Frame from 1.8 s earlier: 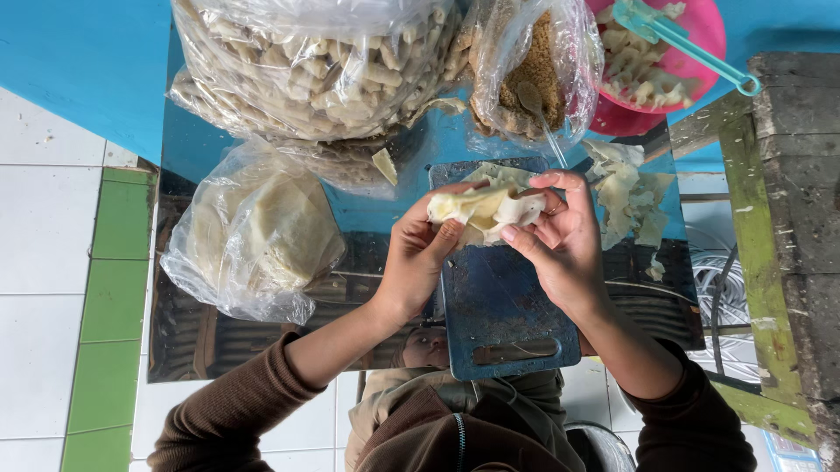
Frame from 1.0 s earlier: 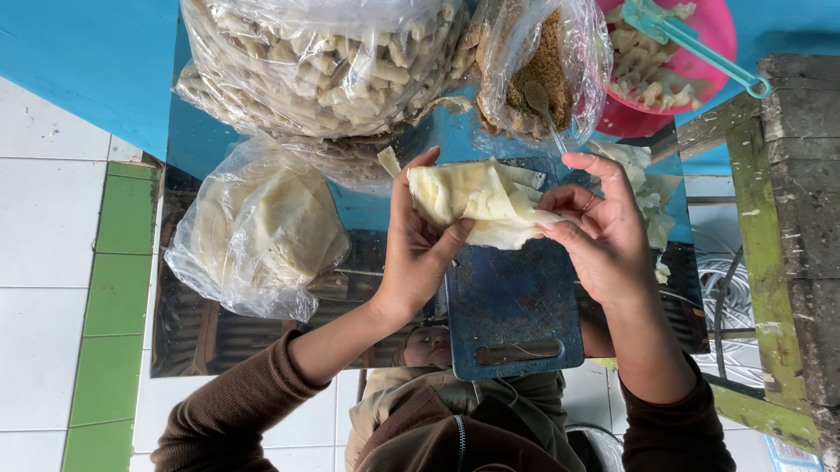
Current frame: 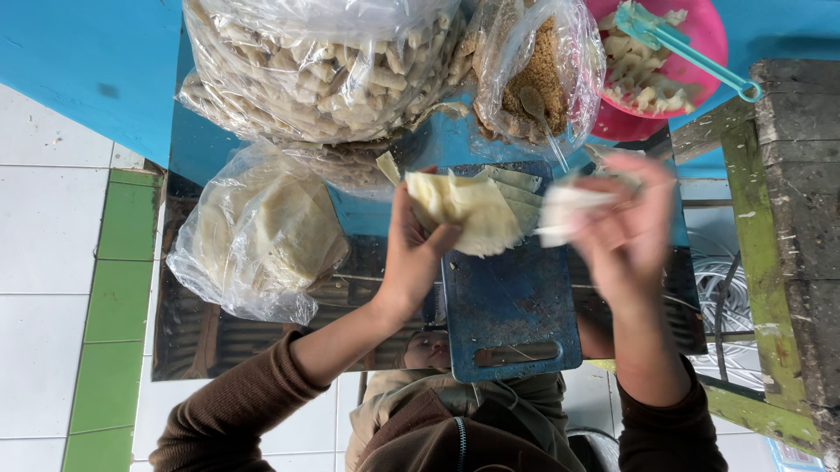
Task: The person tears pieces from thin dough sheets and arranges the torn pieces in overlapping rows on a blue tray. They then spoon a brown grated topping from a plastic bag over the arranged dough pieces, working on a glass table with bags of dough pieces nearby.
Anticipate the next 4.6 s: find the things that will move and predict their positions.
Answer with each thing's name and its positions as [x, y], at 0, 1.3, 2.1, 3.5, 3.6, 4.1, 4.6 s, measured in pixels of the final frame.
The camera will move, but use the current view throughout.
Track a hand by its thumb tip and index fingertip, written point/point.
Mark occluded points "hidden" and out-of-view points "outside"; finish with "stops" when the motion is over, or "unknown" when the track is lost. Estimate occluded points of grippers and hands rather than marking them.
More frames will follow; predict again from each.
stack of thin dough sheets: [466, 211] [412, 170] [478, 227] [428, 261] [433, 242] [447, 183] [415, 168]
thin dough sheet: [571, 214] [497, 226] hidden hidden hidden hidden hidden
thin dough sheet: hidden hidden hidden hidden hidden [477, 216] [550, 233]
left hand: [455, 227]/[434, 170] [403, 185]/[405, 183] [464, 238]/[473, 224] [445, 215]/[426, 201] [443, 189]/[441, 184] [426, 184]/[431, 176] [386, 173]/[394, 165]
right hand: [578, 222]/[616, 170] [519, 219]/[524, 210] [527, 220]/[533, 205] [513, 233]/[512, 223] [507, 235]/[508, 225] [509, 229]/[516, 210] [539, 226]/[553, 206]

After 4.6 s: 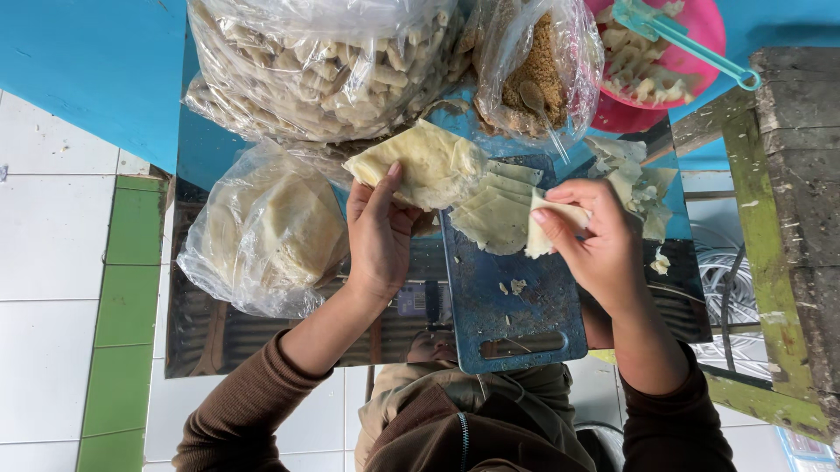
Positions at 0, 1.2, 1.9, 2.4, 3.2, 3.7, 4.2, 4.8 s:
stack of thin dough sheets: [417, 164] [432, 174] [469, 194] [453, 201] [444, 201] [456, 223] [419, 276] [436, 152]
thin dough sheet: [553, 223] [507, 239] [507, 239] [507, 239] [507, 239] hidden hidden hidden
thin dough sheet: hidden hidden hidden [494, 190] [519, 188] hidden hidden hidden
left hand: [390, 169]/[397, 161] [407, 177]/[416, 167] [428, 196]/[455, 191] [426, 211]/[449, 202] [394, 189]/[411, 191] [403, 203]/[420, 206] [368, 280]/[385, 266] [386, 150]/[403, 135]
right hand: [541, 217]/[555, 197] [534, 305]/[496, 286] [568, 191]/[571, 184] [517, 183]/[514, 176] [539, 183]/[559, 163] [501, 219]/[510, 219] [500, 242]/[518, 217] [492, 254]/[506, 235]

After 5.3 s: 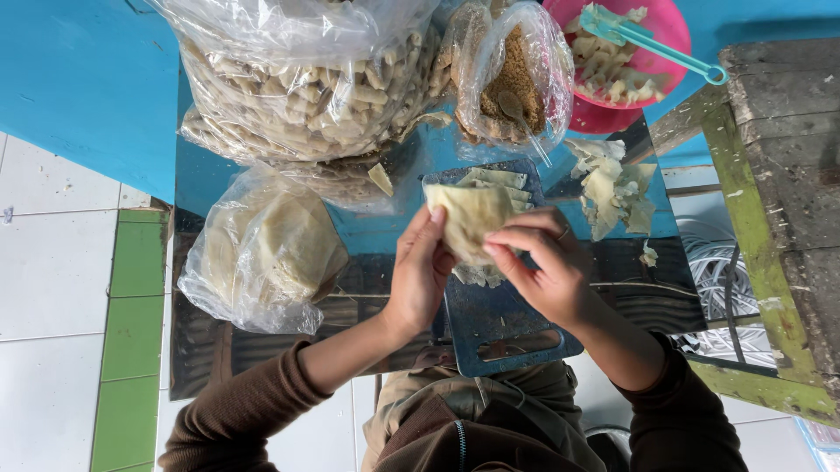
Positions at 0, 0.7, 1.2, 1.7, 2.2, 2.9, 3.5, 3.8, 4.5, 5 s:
stack of thin dough sheets: [470, 218] [485, 229] [500, 242] [500, 251] [472, 246] [484, 272] [455, 281] [441, 286] [479, 312] [471, 323]
thin dough sheet: hidden hidden hidden hidden hidden hidden [510, 277] [525, 285] [481, 261] [481, 261]
left hand: [434, 211]/[463, 195] [439, 250]/[479, 196] [488, 269]/[505, 219] [491, 279]/[511, 231] [461, 239]/[488, 213] [469, 307]/[471, 254] [415, 279]/[437, 240] [390, 272]/[416, 240] [418, 306]/[443, 281] [422, 308]/[446, 285]
right hand: [487, 245]/[499, 234] [485, 251]/[497, 233] [523, 254]/[520, 236] [522, 266]/[514, 257] [492, 259]/[491, 253] [507, 296]/[522, 256] [526, 298]/[530, 260] [570, 294]/[562, 257] [511, 301]/[513, 251] [518, 305]/[512, 275]

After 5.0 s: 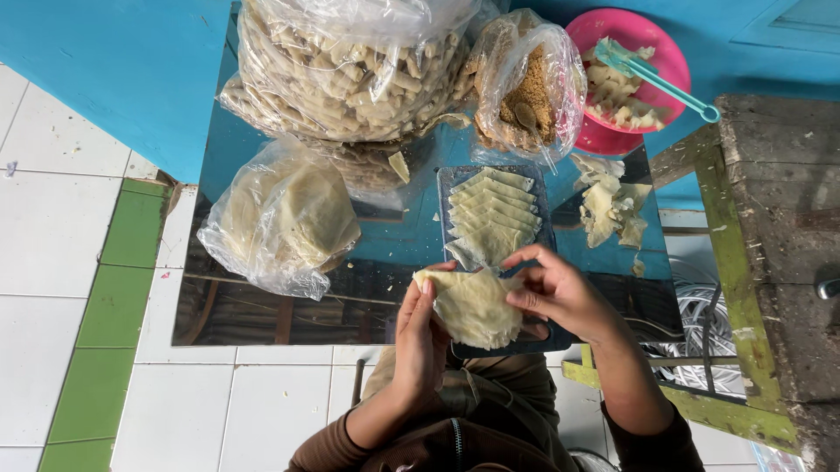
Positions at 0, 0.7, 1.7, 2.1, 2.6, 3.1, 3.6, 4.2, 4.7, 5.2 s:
stack of thin dough sheets: [470, 305] [400, 278] [485, 275] [491, 278] [491, 292] [478, 298] [479, 299] [485, 300] [480, 298] [474, 299]
thin dough sheet: hidden [495, 258] [516, 250] stops
left hand: [427, 283]/[451, 266] [350, 280]/[365, 246] [445, 277]/[464, 238] [450, 293]/[481, 249] [454, 317]/[489, 267] [476, 344]/[462, 261] [461, 315]/[481, 271] [468, 330]/[492, 288] [484, 323]/[482, 266] [447, 288]/[476, 258]
right hand: [514, 295]/[512, 268] [514, 254]/[533, 228] [494, 294]/[503, 284] [473, 315]/[497, 288] [496, 324]/[510, 299] [502, 322]/[497, 312] [494, 322]/[491, 317] [496, 324]/[499, 314] [485, 317]/[489, 306] [514, 319]/[511, 313]

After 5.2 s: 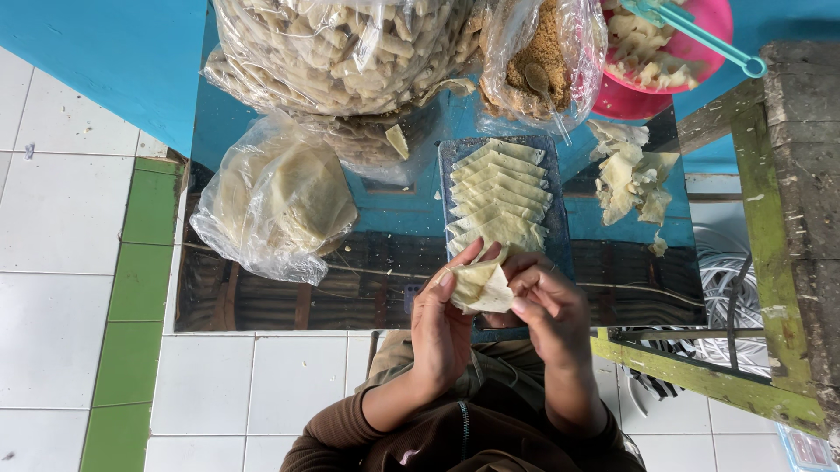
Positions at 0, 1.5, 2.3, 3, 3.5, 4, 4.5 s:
stack of thin dough sheets: [475, 285] [455, 269] [478, 287] [466, 297] [438, 282] [484, 289] [487, 286]
thin dough sheet: [495, 288] [532, 281] [492, 243] [492, 243] hidden hidden hidden
left hand: [445, 275]/[477, 241] [442, 242]/[480, 230] [442, 269]/[477, 265] [439, 271]/[467, 257] [363, 268]/[426, 225] [421, 277]/[471, 226] [437, 294]/[477, 238]
right hand: [518, 304]/[515, 298] [561, 280]/[547, 259] [526, 272]/[533, 224] [519, 246]/[530, 235] [521, 256]/[539, 245] [467, 320]/[489, 298] [482, 324]/[492, 311]

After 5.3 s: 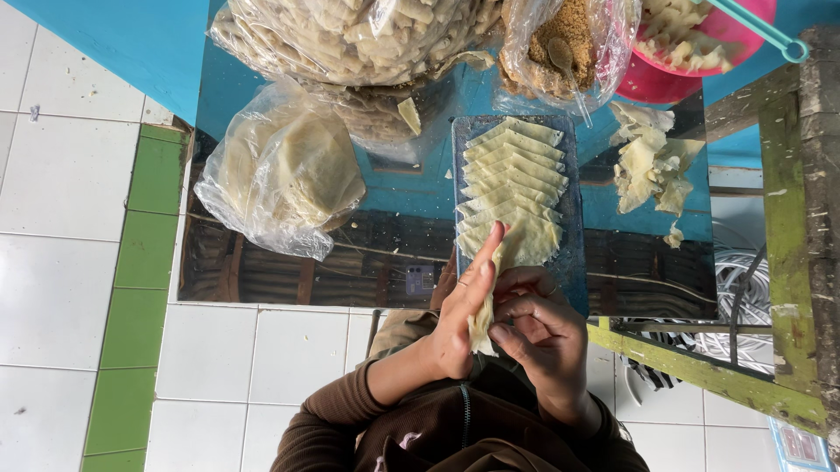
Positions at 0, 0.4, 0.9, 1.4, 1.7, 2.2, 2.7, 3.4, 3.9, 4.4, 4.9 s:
stack of thin dough sheets: [486, 299] [476, 273] [478, 273] [477, 298] [480, 293] [478, 298] [488, 298] [490, 262] [493, 264] [490, 268] [486, 262]
left hand: [460, 328]/[491, 260] [457, 284]/[488, 226] [469, 292]/[488, 232] [477, 311]/[498, 257] [476, 313]/[498, 259] [463, 315]/[484, 262] [473, 335]/[472, 231] [464, 290]/[432, 226] [468, 296]/[448, 255] [462, 298]/[407, 260] [455, 306]/[397, 274]
right hand: [493, 328]/[493, 319] [480, 301]/[483, 295] [488, 299]/[489, 288] [497, 308]/[496, 300] [495, 310]/[494, 295] [499, 314]/[496, 299] [495, 305]/[506, 294] [492, 284]/[516, 266] [495, 285]/[520, 267] [498, 283]/[525, 259] [498, 282]/[515, 262]

